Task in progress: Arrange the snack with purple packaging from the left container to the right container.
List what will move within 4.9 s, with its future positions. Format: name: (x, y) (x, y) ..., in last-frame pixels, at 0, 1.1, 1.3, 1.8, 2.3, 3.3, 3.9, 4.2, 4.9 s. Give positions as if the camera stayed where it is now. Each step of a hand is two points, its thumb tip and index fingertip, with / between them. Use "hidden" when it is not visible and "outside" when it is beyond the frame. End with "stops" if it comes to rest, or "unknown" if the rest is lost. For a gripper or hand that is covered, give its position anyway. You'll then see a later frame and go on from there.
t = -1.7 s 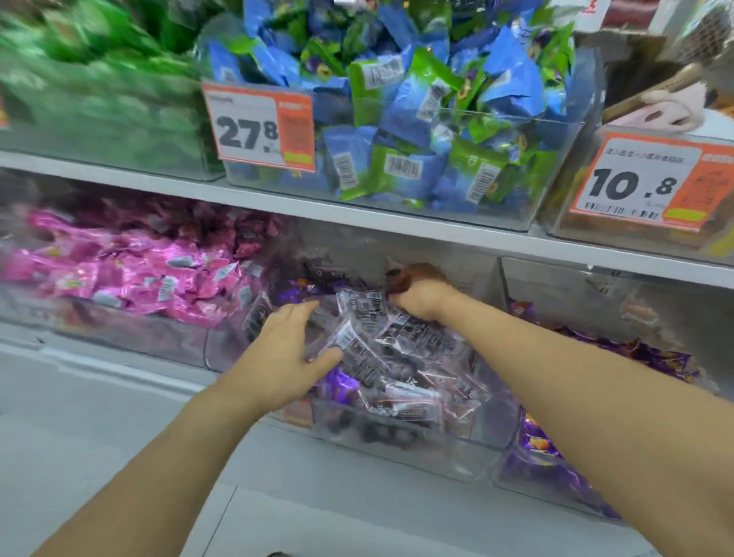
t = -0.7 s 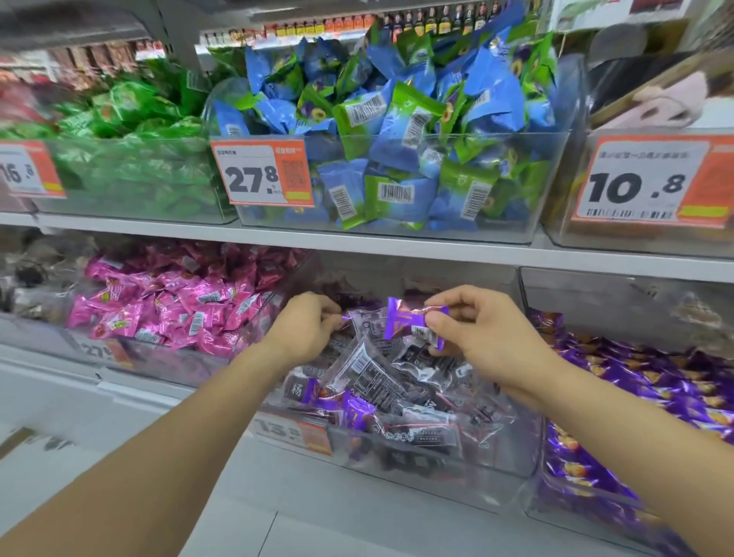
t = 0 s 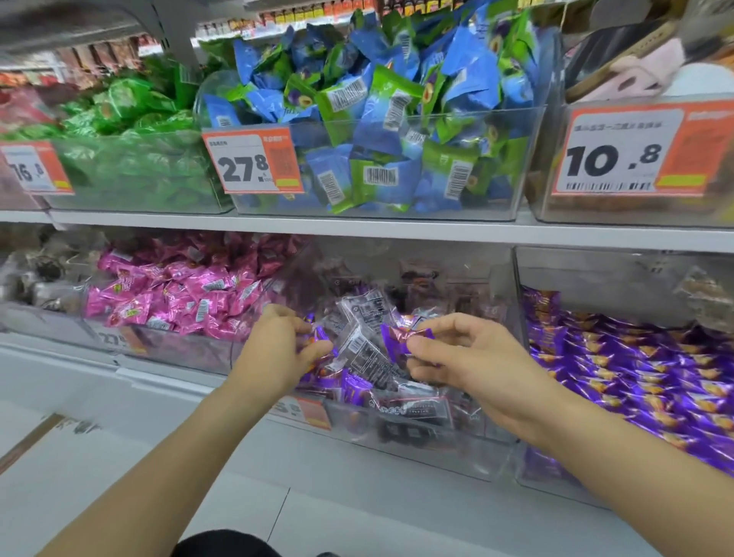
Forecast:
purple snack packet: (404, 340) (608, 331) (588, 339) (583, 352) (610, 363) (541, 346) (539, 349) (539, 347) hidden
purple snack packet: (314, 336) (529, 339) (546, 326) (577, 339) (604, 352) (542, 336) (540, 340) (540, 337) hidden
left hand: (327, 344)/(311, 343) (510, 329)/(537, 350) (528, 317)/(544, 337) (588, 376)/(578, 345) (606, 372)/(584, 334) (551, 390)/(533, 316) (554, 392)/(533, 317) (550, 398)/(532, 321) (392, 350)/(378, 315)
right hand: (409, 342)/(412, 340) (624, 361)/(604, 332) (598, 386)/(590, 362) (612, 396)/(616, 339) (606, 398)/(589, 338) (542, 363)/(549, 331) (545, 348)/(551, 339) (549, 343)/(552, 335) (401, 321)/(410, 311)

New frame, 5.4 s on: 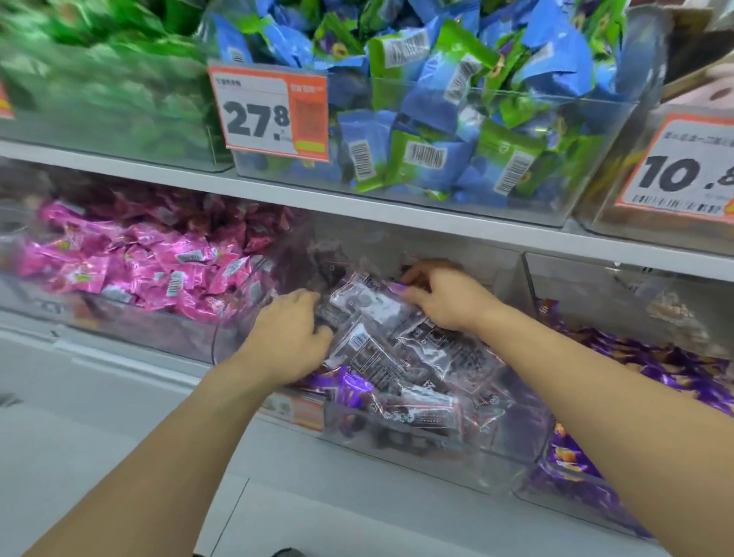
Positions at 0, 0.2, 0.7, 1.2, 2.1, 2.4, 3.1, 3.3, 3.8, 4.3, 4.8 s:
purple snack packet: (398, 288) (406, 271) (394, 313) (377, 355) (625, 356) (683, 343) (671, 368) (667, 362) (691, 391) (642, 395) (558, 393)
purple snack packet: hidden (317, 374) (317, 374) (345, 381) (515, 359) (570, 376) (590, 405) (575, 371) (597, 367) (604, 382) (534, 377)
left hand: (324, 321)/(315, 299) (298, 309)/(308, 295) (291, 311)/(317, 300) (336, 382)/(336, 368) (553, 358)/(546, 327) (652, 393)/(623, 353) (643, 385)/(634, 372) (625, 365)/(640, 367) (690, 395)/(674, 369) (614, 450)/(588, 330) (595, 468)/(575, 336)
right hand: (398, 289)/(403, 286) (410, 274)/(410, 262) (391, 310)/(391, 302) (371, 359)/(360, 350) (653, 356)/(604, 350) (705, 368)/(670, 355) outside/(688, 391) (710, 395)/(678, 400) (697, 437)/(668, 382) (639, 428)/(632, 380) (565, 409)/(557, 360)

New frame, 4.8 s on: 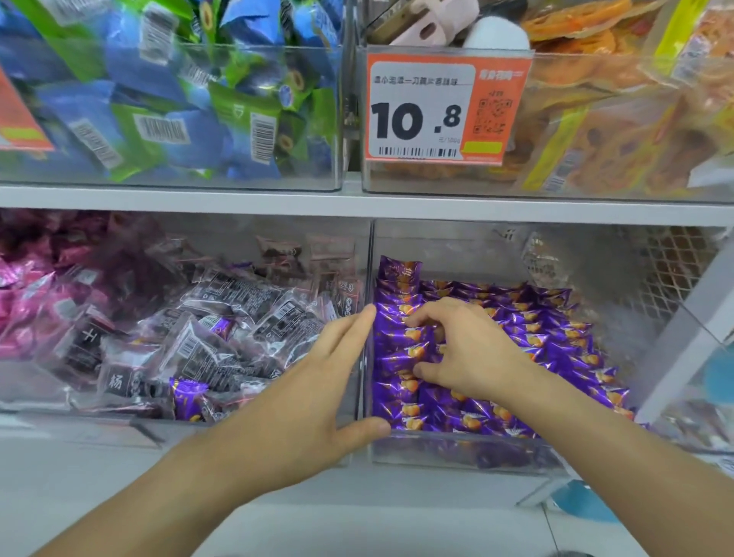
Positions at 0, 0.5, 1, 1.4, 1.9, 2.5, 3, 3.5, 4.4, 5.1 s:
purple snack packet: hidden hidden hidden hidden hidden hidden hidden (234, 288) (213, 276) (242, 383)
left hand: (398, 424)/(379, 298) (390, 440)/(374, 297) (394, 436)/(375, 298) (396, 433)/(374, 298) (392, 420)/(372, 300) (227, 359)/(222, 311) (174, 339)/(174, 297) (233, 333)/(227, 294) (230, 334)/(218, 288) (202, 312)/(212, 332)
right hand: (411, 367)/(405, 320) (393, 370)/(406, 328) (397, 358)/(419, 347) (398, 364)/(411, 341) (398, 364)/(421, 346) (226, 344)/(236, 321) (205, 301)/(221, 278) (233, 277)/(239, 253) (200, 289)/(210, 275) (207, 347)/(211, 336)

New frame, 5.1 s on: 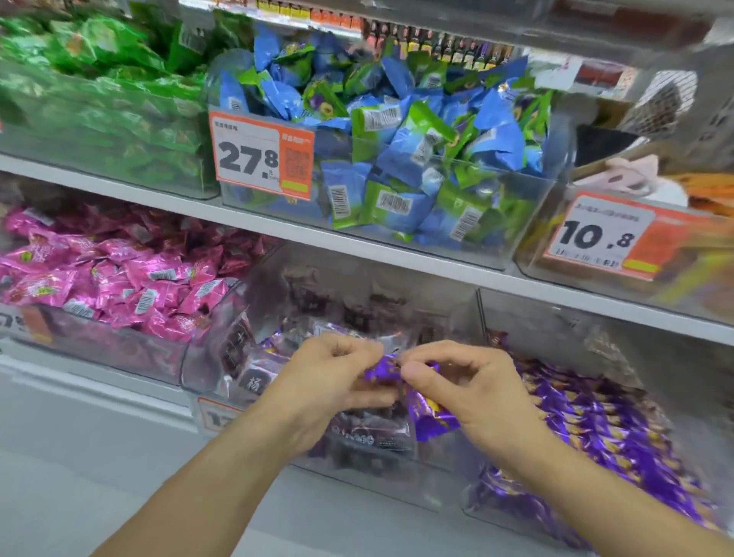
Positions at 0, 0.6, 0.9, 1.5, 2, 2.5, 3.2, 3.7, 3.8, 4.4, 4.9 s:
purple snack packet: (430, 411) (584, 396) (579, 373) (579, 368) (575, 400) (586, 427) (582, 400) (548, 427) (528, 434) (506, 443) (505, 446)
purple snack packet: (384, 369) (517, 378) (547, 392) (510, 372) (516, 374) (542, 375) (548, 372) (542, 416) (523, 423) (505, 429) (504, 431)
left hand: (382, 343)/(387, 361) (520, 377)/(525, 368) (542, 380)/(544, 372) (528, 380)/(505, 362) (536, 393)/(514, 366) (554, 393)/(547, 378) (558, 383)/(553, 359) (529, 467)/(512, 370) (516, 480)/(506, 370) (513, 472)/(501, 369) (511, 467)/(503, 368)
right hand: (407, 375)/(399, 365) (580, 358)/(546, 375) (584, 384)/(556, 361) (610, 387)/(578, 370) (590, 385)/(576, 363) (575, 389)/(590, 361) (578, 420)/(567, 379) (562, 451)/(551, 411) (539, 457)/(528, 416) (516, 459)/(516, 426) (516, 455)/(522, 427)

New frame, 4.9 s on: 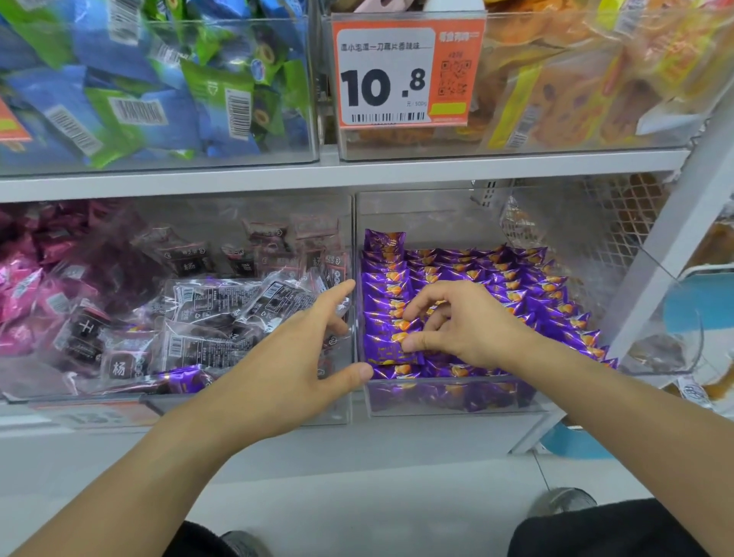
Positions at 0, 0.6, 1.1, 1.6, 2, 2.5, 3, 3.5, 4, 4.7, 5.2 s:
purple snack packet: (392, 346) (388, 346) (390, 347) (376, 344) hidden hidden hidden hidden hidden hidden hidden
purple snack packet: (390, 332) (386, 332) (388, 334) (372, 329) hidden hidden hidden hidden hidden hidden hidden
purple snack packet: hidden hidden hidden hidden hidden hidden (193, 295) (214, 271) (189, 319) (189, 311) (250, 284)
purple snack packet: hidden hidden hidden hidden hidden hidden hidden (123, 321) (123, 321) (124, 315) (190, 303)
left hand: (373, 368)/(356, 272) (336, 365)/(335, 308) (376, 375)/(359, 310) (321, 357)/(313, 303) (179, 340)/(175, 289) (162, 322)/(149, 284) (175, 323)/(203, 315) (180, 347)/(197, 355) (96, 305)/(106, 278) (104, 290)/(127, 286) (166, 289)/(171, 293)
right hand: (401, 351)/(407, 323) (406, 346)/(405, 334) (409, 350)/(412, 333) (378, 305)/(380, 296) (197, 330)/(188, 273) (217, 342)/(191, 292) (222, 309)/(214, 296) (205, 285)/(217, 260) (178, 355)/(191, 331) (174, 350)/(191, 329) (236, 317)/(222, 277)

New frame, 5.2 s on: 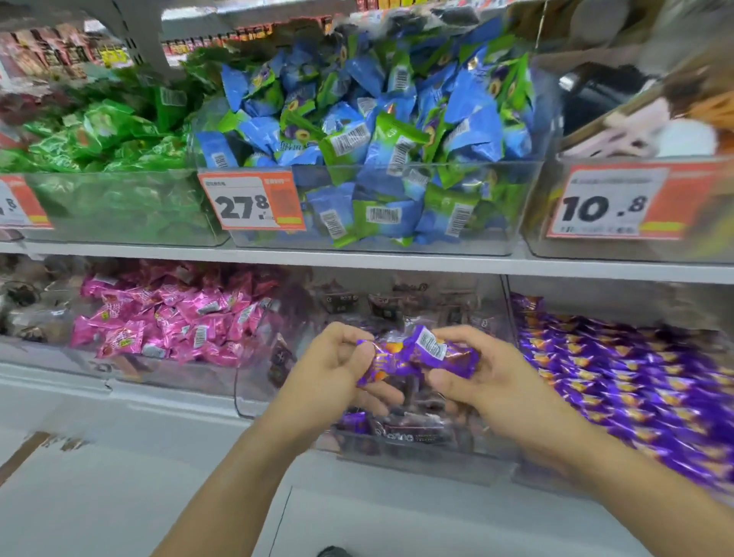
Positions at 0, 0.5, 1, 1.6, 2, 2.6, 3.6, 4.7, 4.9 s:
purple snack packet: (442, 353) (552, 378) (621, 378) (637, 375) (595, 329) (588, 348) (589, 405) (558, 446) (558, 445)
purple snack packet: (385, 357) (501, 367) (538, 360) (612, 366) (569, 320) (593, 331) (584, 393) (558, 428) (559, 424)
left hand: (370, 344)/(370, 346) (517, 379)/(527, 377) (535, 363)/(539, 358) (647, 401)/(599, 358) (570, 338)/(555, 319) (599, 377)/(581, 348) (560, 462)/(530, 385) stops
right hand: (427, 378)/(419, 343) (562, 385)/(557, 354) (622, 415)/(637, 380) (647, 416)/(647, 361) (617, 330)/(617, 318) (612, 376)/(598, 357) (583, 430)/(554, 374) (574, 448)/(585, 439) (579, 436)/(590, 429)

